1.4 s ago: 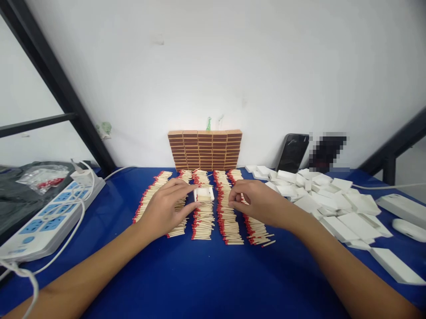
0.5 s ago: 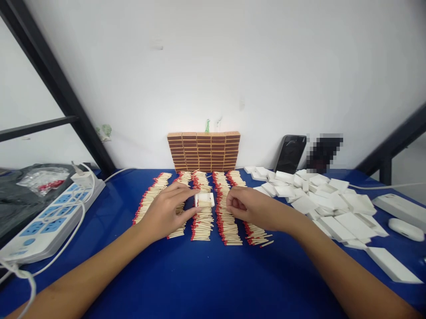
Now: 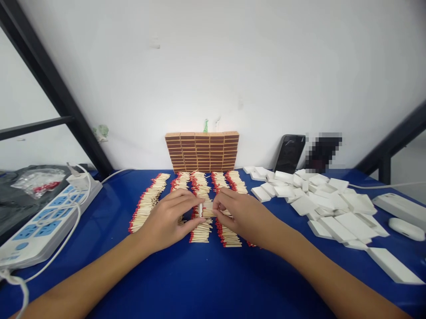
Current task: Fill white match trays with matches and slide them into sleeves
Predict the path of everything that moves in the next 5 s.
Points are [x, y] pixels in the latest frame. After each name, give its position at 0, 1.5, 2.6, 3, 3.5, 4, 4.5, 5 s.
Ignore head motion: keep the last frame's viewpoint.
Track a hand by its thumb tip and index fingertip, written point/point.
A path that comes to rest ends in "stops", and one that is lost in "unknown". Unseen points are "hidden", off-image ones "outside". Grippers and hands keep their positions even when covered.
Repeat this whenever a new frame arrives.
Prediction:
small bunch of red-tipped matches: hidden [228, 217] [210, 207] [210, 207] [210, 208] [210, 207] hidden hidden
right hand: [218, 209]/[218, 212] [233, 217]/[237, 221] [219, 205]/[217, 207] [219, 203]/[216, 207] [220, 204]/[219, 206] [217, 207]/[216, 208] [226, 214]/[227, 217] [235, 226]/[236, 226]

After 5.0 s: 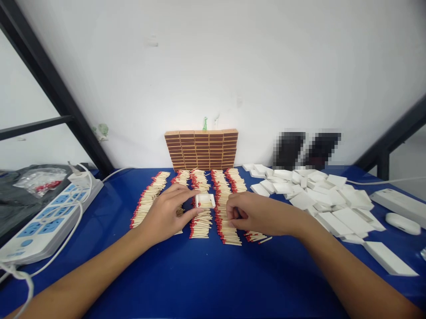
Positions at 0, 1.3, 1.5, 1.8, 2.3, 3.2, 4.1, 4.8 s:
white match tray: [205, 201] [207, 202] [206, 203] [206, 203] [207, 204] [211, 212] [207, 205] [207, 206]
small bunch of red-tipped matches: hidden hidden [228, 226] [228, 226] [228, 223] [212, 211] hidden hidden
left hand: [201, 211]/[204, 193] [203, 213]/[204, 194] [202, 212]/[203, 194] [202, 212]/[204, 194] [202, 213]/[206, 195] [205, 222]/[210, 203] [203, 214]/[205, 198] [203, 215]/[204, 198]
right hand: [233, 222]/[234, 222] [227, 212]/[232, 216] [234, 230]/[236, 228] [235, 230]/[234, 229] [237, 226]/[237, 227] [217, 213]/[219, 214] [238, 233]/[234, 230] [239, 232]/[237, 234]

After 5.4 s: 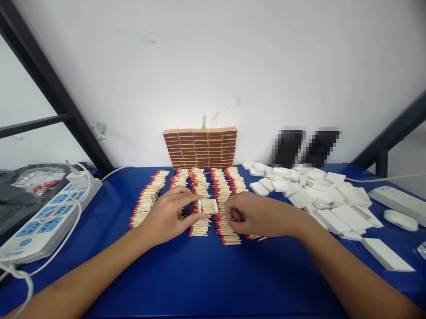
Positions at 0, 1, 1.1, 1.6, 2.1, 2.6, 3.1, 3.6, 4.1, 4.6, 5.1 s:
white match tray: [208, 206] [209, 209] [210, 209] [210, 207] [207, 202] [203, 193] [204, 196] [203, 198] [208, 205] stops
small bunch of red-tipped matches: [227, 221] [214, 208] [212, 206] [210, 206] [208, 201] hidden hidden hidden hidden hidden hidden
small bunch of red-tipped matches: hidden hidden hidden hidden hidden [225, 219] [225, 219] [226, 209] [214, 203] [210, 207] [209, 203]
left hand: [204, 215]/[205, 198] [204, 217]/[207, 199] [204, 218]/[207, 199] [206, 218]/[207, 199] [204, 212]/[204, 194] [200, 204]/[198, 188] [201, 206]/[201, 190] [201, 207]/[200, 191] [204, 214]/[205, 196] stops
right hand: [238, 226]/[236, 228] [222, 208]/[225, 212] [220, 205]/[223, 210] [218, 203]/[217, 208] [214, 201]/[211, 204] [228, 226]/[229, 223] [235, 223]/[235, 225] [229, 212]/[231, 214] [222, 203]/[224, 206] [218, 208]/[219, 211] [220, 200]/[220, 203]

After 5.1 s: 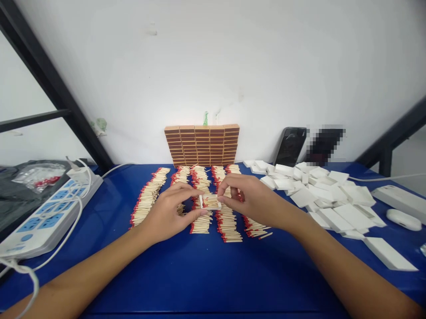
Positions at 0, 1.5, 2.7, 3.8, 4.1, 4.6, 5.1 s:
white match tray: [210, 202] [209, 200] [205, 195] [210, 203] stops
small bunch of red-tipped matches: hidden hidden [230, 216] [213, 199] stops
right hand: [222, 198]/[222, 201] [219, 195]/[221, 198] [240, 219]/[240, 222] [220, 199]/[220, 203] [219, 197]/[217, 201] [217, 195]/[214, 197] [220, 199]/[221, 202]

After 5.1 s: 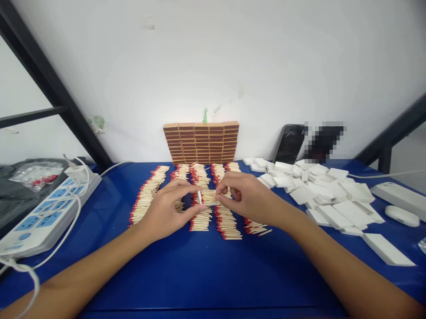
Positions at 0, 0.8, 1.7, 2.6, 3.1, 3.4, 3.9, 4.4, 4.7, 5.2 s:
small bunch of red-tipped matches: hidden hidden hidden [226, 217] [227, 216] [227, 215] [228, 210] [212, 198] stops
right hand: [220, 196]/[220, 200] [218, 195]/[215, 199] [213, 204]/[220, 208] [235, 218]/[236, 222] [237, 218]/[238, 222] [238, 218]/[239, 221] [234, 214]/[236, 216] [219, 198]/[221, 202] [216, 197]/[217, 202] [213, 197]/[212, 201]

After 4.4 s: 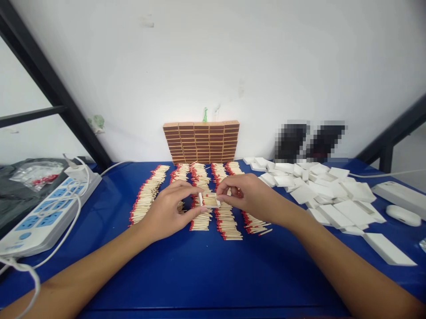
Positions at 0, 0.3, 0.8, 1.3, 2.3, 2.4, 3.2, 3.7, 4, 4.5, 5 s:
small bunch of red-tipped matches: hidden hidden hidden [225, 206] [223, 202] [220, 199] [212, 197] stops
right hand: [219, 197]/[221, 201] [217, 196]/[217, 201] [213, 196]/[212, 200] [231, 210]/[233, 210] [227, 202]/[231, 209] [225, 200]/[228, 208] [219, 197]/[220, 200] [217, 195]/[218, 199] [214, 195]/[214, 198] [213, 195]/[216, 196] [216, 197]/[218, 201]

